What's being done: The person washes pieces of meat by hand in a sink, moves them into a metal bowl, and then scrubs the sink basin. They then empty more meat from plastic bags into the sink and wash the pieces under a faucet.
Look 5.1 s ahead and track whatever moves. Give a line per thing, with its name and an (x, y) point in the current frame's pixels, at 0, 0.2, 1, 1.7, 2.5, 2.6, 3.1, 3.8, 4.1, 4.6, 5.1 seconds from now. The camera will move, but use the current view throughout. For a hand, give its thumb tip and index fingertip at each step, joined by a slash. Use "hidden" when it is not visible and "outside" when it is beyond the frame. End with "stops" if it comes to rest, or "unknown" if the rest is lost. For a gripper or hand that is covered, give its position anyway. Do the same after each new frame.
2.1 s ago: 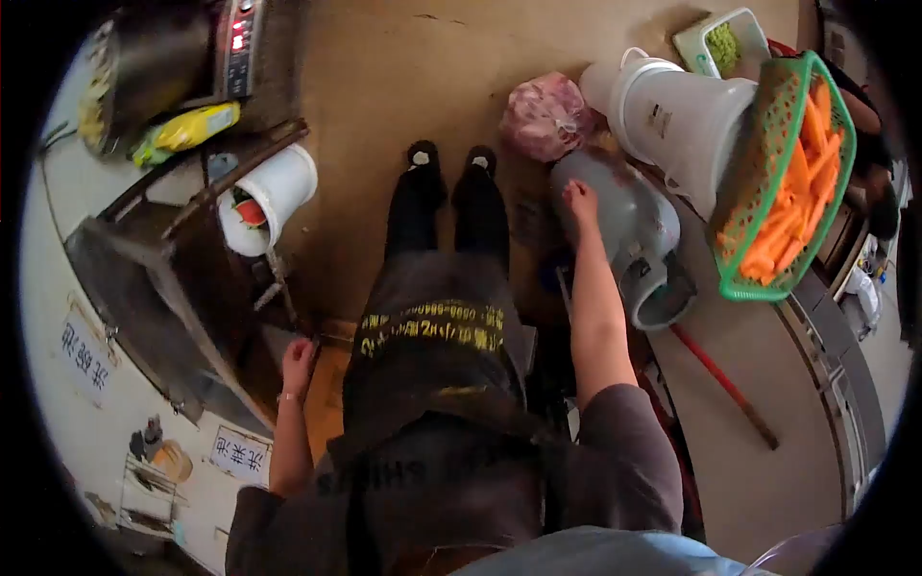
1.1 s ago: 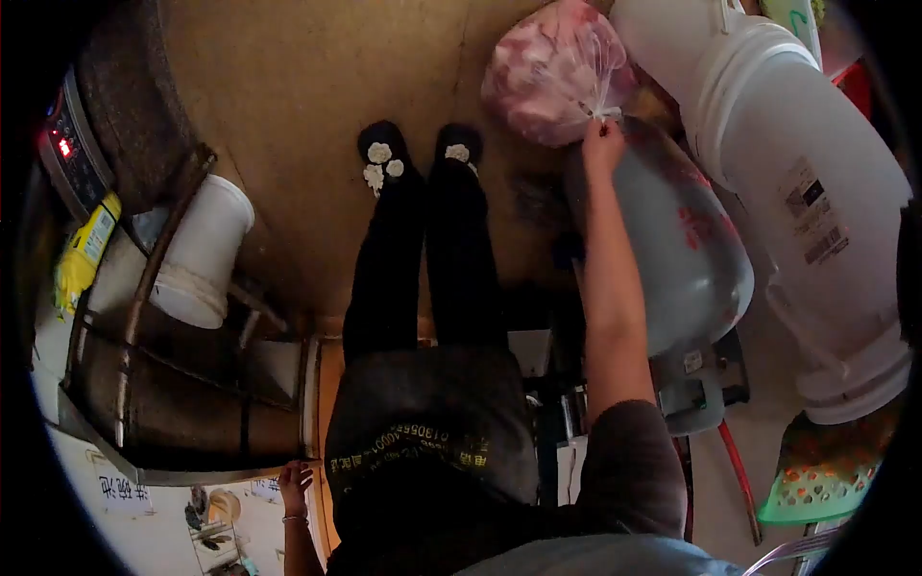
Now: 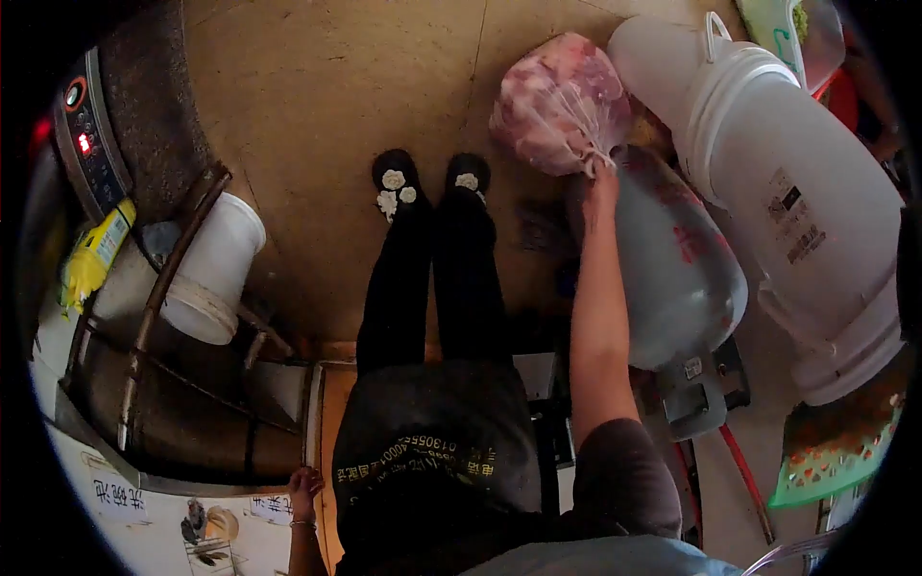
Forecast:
translucent plastic bag: (560, 107) (563, 109) (463, 298) outside (292, 547) (282, 540) (269, 515) (257, 494) (261, 512) (256, 544) (271, 522)
pile of raw meat strips: (558, 105) (558, 108) (506, 210) outside (297, 494) (298, 488) (280, 460) (254, 431) (252, 448) (248, 441) (248, 441)
left hand: (306, 473)/(308, 471) (309, 473)/(312, 472) (355, 487)/(357, 483) (316, 498)/(310, 483) (318, 519)/(315, 512) (313, 510)/(311, 505) (288, 489)/(283, 488) (260, 494)/(258, 495) (264, 522)/(264, 523) (270, 562)/(267, 563) (279, 522)/(270, 520)
right hand: (596, 157)/(599, 150) (624, 163)/(625, 155) (540, 306)/(539, 292) outside (282, 569)/(281, 566) (272, 558)/(274, 555) (257, 528)/(251, 525) (249, 522)/(241, 516) (258, 503)/(253, 500) (245, 546)/(244, 544) (280, 531)/(278, 528)

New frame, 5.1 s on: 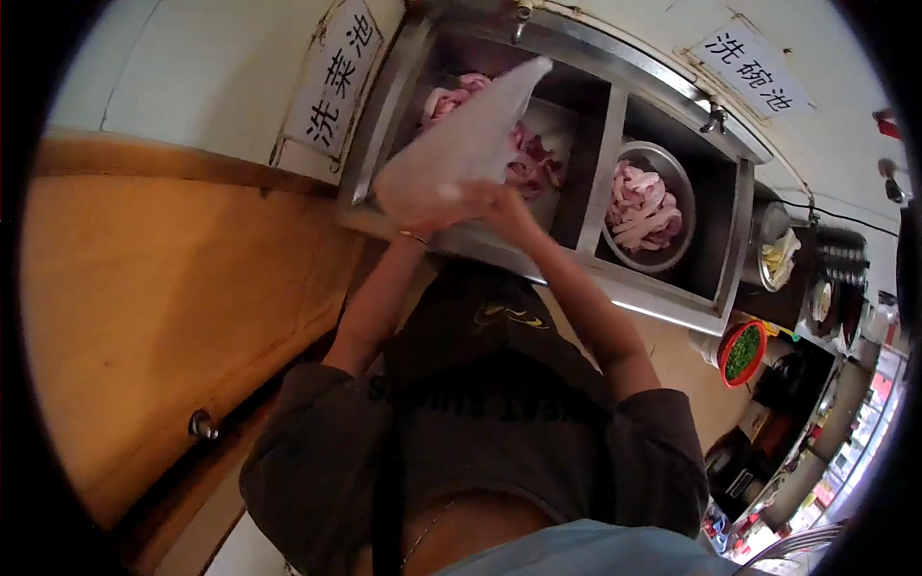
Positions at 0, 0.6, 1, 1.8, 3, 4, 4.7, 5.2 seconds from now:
translucent plastic bag: (458, 151) (522, 211) (660, 323) (758, 465) (752, 323) (769, 420) (744, 500) (753, 500)
left hand: (431, 162)/(468, 161) (513, 212)/(518, 193) (632, 339)/(642, 333) (773, 427)/(778, 418) (720, 259)/(725, 240) (722, 296)/(724, 276) (776, 389)/(779, 380) (800, 429)/(802, 425)
right hand: (475, 199)/(468, 187) (550, 247)/(545, 244) (661, 334)/(659, 312) (758, 472)/(763, 467) (760, 326)/(766, 311) (771, 435)/(774, 429) (737, 516)/(741, 513) (750, 511)/(751, 508)

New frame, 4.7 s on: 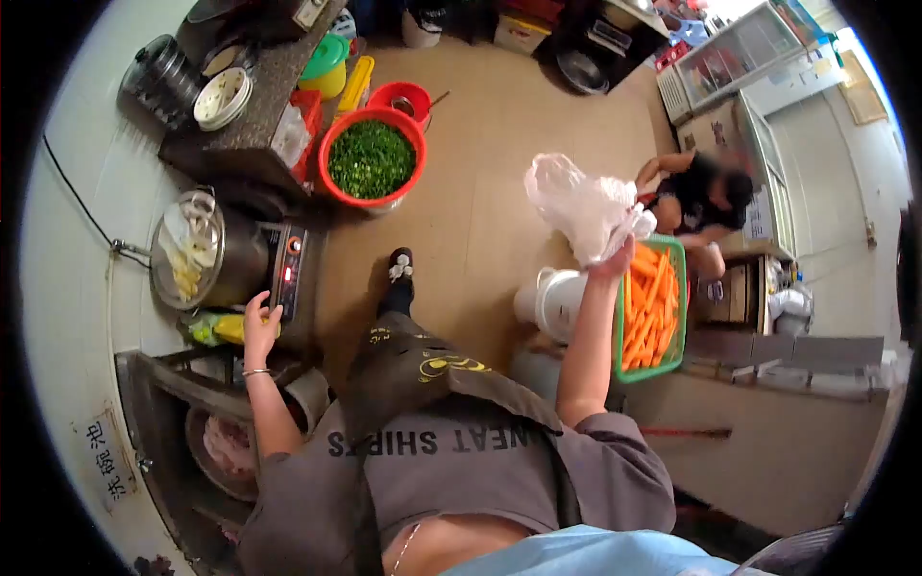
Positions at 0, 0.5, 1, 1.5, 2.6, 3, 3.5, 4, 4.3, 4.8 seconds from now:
translucent plastic bag: (588, 210) (615, 100) (585, 3) outside hidden hidden hidden hidden hidden hidden
left hand: (278, 306)/(269, 292) (426, 46)/(422, 38) (438, 7)/(429, 5) outside (480, 11)/(469, 14) (579, 88)/(576, 99) (597, 179)/(595, 194) (581, 355)/(577, 368) (536, 496)/(531, 504) outside
right hand: (627, 232)/(625, 209) (639, 109)/(634, 99) (592, 3)/(592, 0) outside outside (450, 18)/(447, 20) (411, 121)/(407, 123) (397, 310)/(391, 312) (355, 357)/(352, 356) (319, 555)/(318, 551)

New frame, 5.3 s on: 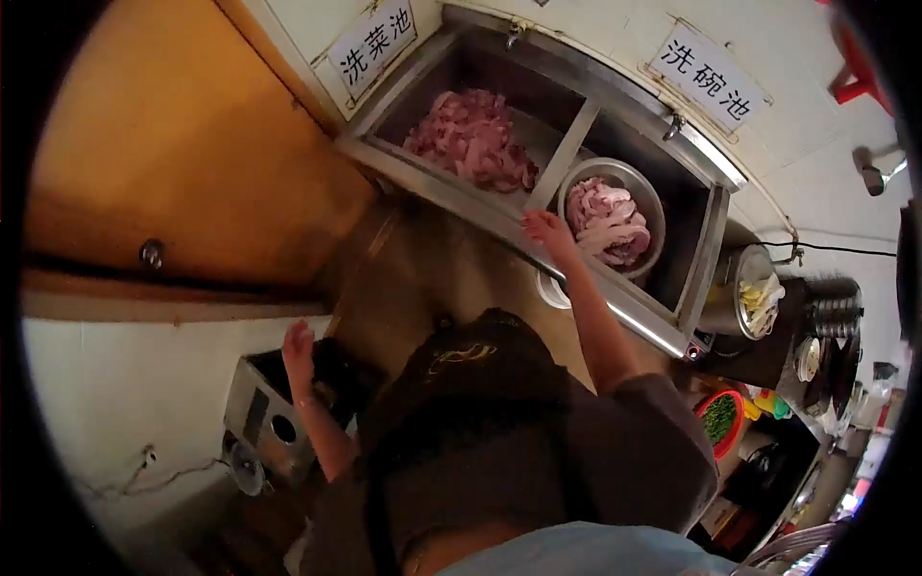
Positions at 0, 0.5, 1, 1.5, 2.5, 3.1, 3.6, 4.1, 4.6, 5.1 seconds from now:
left hand: (313, 334)/(307, 324) (377, 121)/(379, 113) (463, 67)/(468, 70) (508, 51)/(511, 51) (492, 67)/(491, 73) (498, 63)/(504, 68) (500, 61)/(503, 61) (509, 57)/(512, 58) (503, 72)/(503, 78) (498, 57)/(506, 66)
right hand: (534, 217)/(526, 218) (531, 66)/(530, 68) (509, 24)/(522, 25) (513, 31)/(510, 24) (503, 65)/(500, 65) (514, 53)/(510, 53) (511, 52)/(509, 52) (509, 65)/(506, 68) (496, 74)/(500, 76) (505, 58)/(511, 58)

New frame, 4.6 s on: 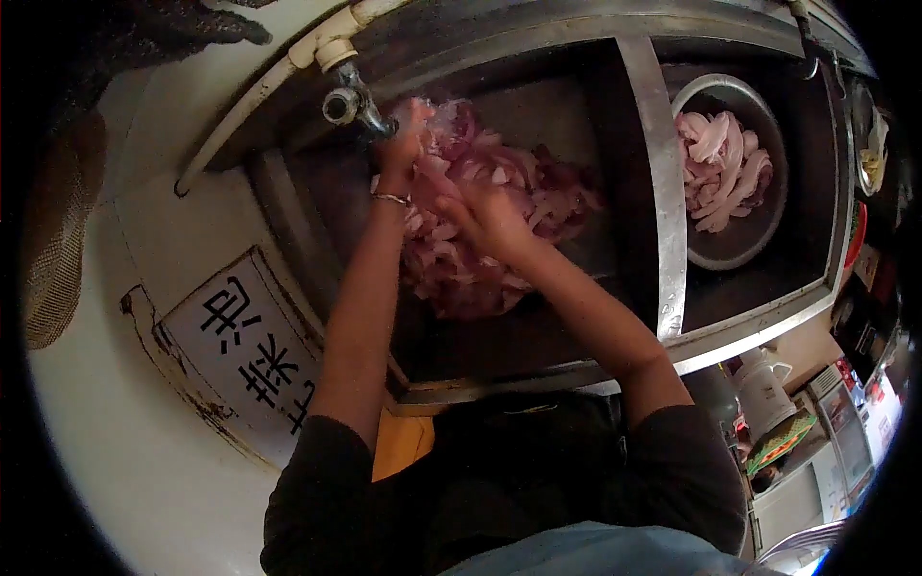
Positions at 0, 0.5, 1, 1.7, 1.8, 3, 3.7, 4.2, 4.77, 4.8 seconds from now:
long strip of raw pork: (436, 144) (413, 156) (409, 160) (414, 137) (416, 124) (409, 126) (398, 146) (405, 130) (407, 163) (407, 162)
left hand: (413, 112)/(421, 113) (383, 134)/(411, 117) (430, 201)/(433, 210) (381, 155)/(383, 134) (396, 146)/(397, 125) (362, 139)/(378, 127) (363, 143)/(360, 137) (399, 150)/(392, 133) (376, 156)/(370, 142) (379, 154)/(373, 140)
right hand: (443, 208)/(447, 190) (397, 122)/(402, 101) (379, 100)/(378, 85) (443, 78)/(433, 83) (437, 89)/(427, 90) (447, 89)/(434, 92) (423, 128)/(407, 124) (409, 103)/(407, 106) (391, 116)/(402, 115) (389, 122)/(398, 126)

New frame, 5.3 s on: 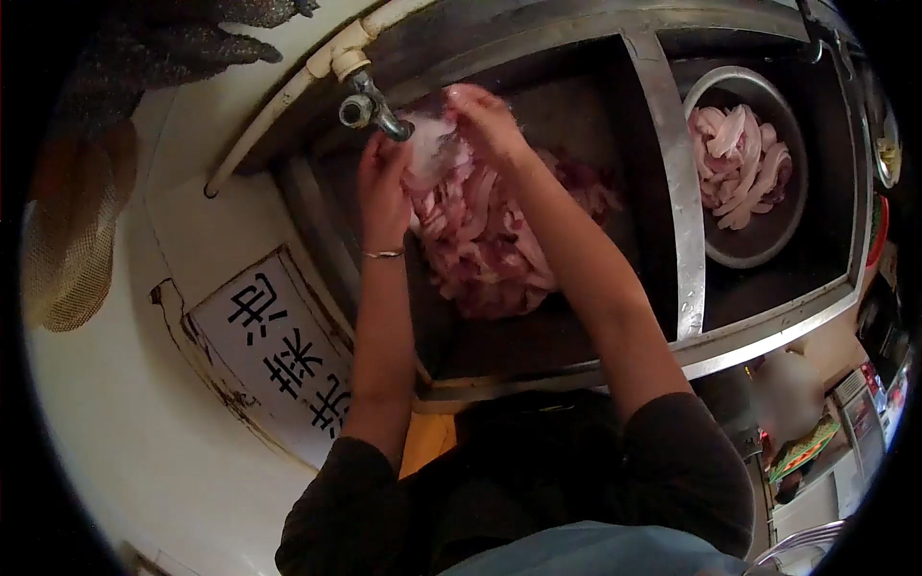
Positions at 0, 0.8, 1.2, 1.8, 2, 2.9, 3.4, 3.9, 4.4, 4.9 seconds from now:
long strip of raw pork: (429, 147) (424, 154) (425, 150) (432, 145) (423, 149) (406, 147) (377, 152) (376, 158) (354, 166) (358, 200)
left hand: (405, 147)/(393, 130) (406, 144)/(399, 123) (398, 142)/(392, 125) (406, 135)/(405, 117) (401, 132)/(405, 114) (391, 135)/(386, 118) (347, 134)/(334, 127) (345, 143)/(337, 139) (257, 184)/(265, 171) (309, 177)/(316, 147)
right hand: (444, 100)/(436, 102) (421, 127)/(412, 125) (443, 111)/(441, 109) (464, 101)/(459, 102) (417, 140)/(411, 135) (416, 135)/(410, 138) (416, 162)/(417, 165) (402, 149)/(391, 137) (441, 141)/(438, 139) (426, 115)/(419, 123)

